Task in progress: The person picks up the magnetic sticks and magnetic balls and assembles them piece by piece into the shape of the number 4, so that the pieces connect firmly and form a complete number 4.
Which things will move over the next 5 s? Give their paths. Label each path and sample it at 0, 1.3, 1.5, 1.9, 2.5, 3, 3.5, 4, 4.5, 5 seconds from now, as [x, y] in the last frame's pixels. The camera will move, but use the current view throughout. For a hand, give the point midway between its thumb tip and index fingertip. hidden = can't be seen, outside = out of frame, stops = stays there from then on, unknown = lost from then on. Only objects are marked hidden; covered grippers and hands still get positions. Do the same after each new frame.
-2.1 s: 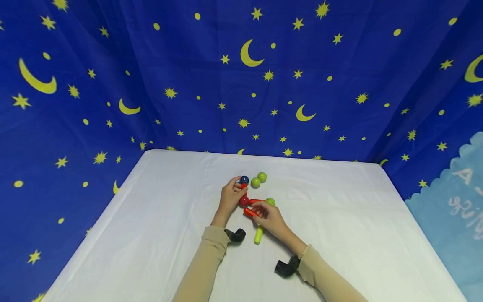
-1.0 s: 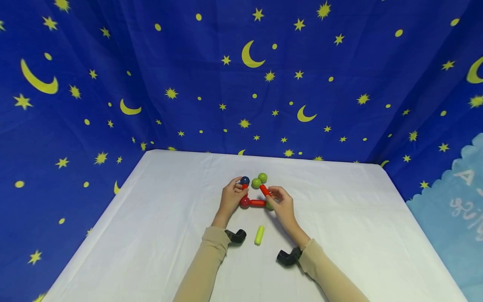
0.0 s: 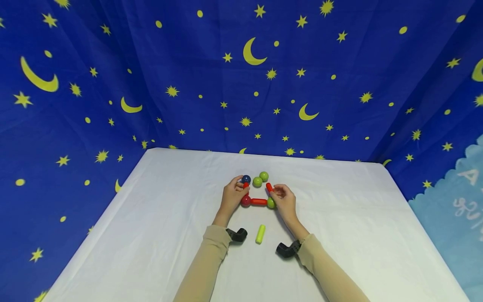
right hand: [271, 190] [271, 190] [270, 190] [271, 190] [273, 185] [273, 181] [268, 177] [261, 177] [263, 177] [269, 176]

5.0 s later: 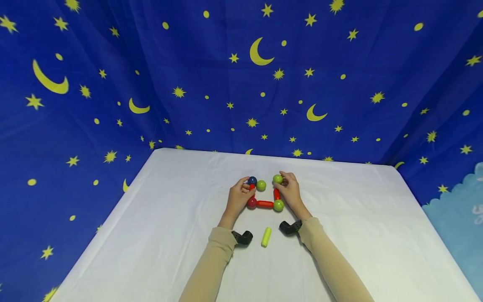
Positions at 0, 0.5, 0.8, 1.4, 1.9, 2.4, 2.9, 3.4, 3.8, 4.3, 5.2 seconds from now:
right hand: [275, 178] [276, 182] [274, 183] [275, 182] [276, 181] [276, 180] [275, 183] [276, 181] [275, 182] [278, 182] [287, 190]

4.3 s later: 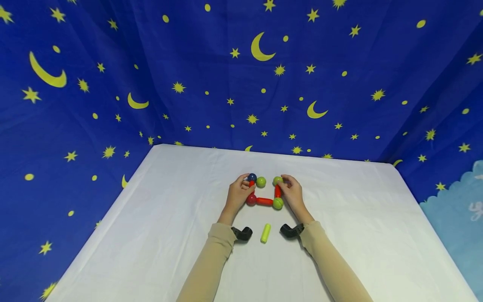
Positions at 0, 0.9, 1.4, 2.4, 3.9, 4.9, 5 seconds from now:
yellow-green magnetic stick: [266, 233] [266, 233] [266, 233] [266, 233] [266, 232] [275, 217] [276, 217]
right hand: [277, 179] [287, 188] [288, 197] [267, 221] [259, 233] [270, 219] [271, 219]

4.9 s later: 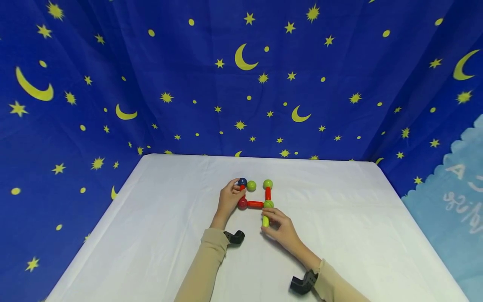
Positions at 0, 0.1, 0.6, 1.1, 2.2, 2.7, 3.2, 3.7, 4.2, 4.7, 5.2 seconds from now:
right hand: [260, 221] [261, 220] [263, 220] [263, 218] [265, 196] [256, 184] [252, 180] [248, 183] [245, 187] [248, 185] [253, 187]

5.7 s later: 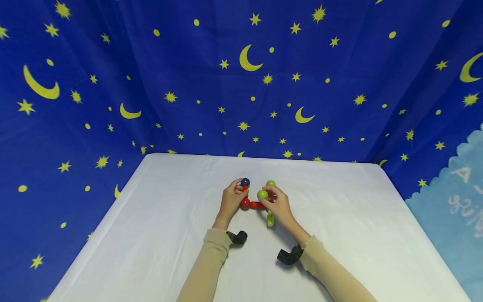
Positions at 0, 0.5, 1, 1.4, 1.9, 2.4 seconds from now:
green magnetic ball: [263, 195] [264, 204] [266, 215] [269, 224] [270, 233] [270, 232]
right hand: [259, 194] [261, 202] [263, 213] [265, 224] [265, 234] [264, 232]

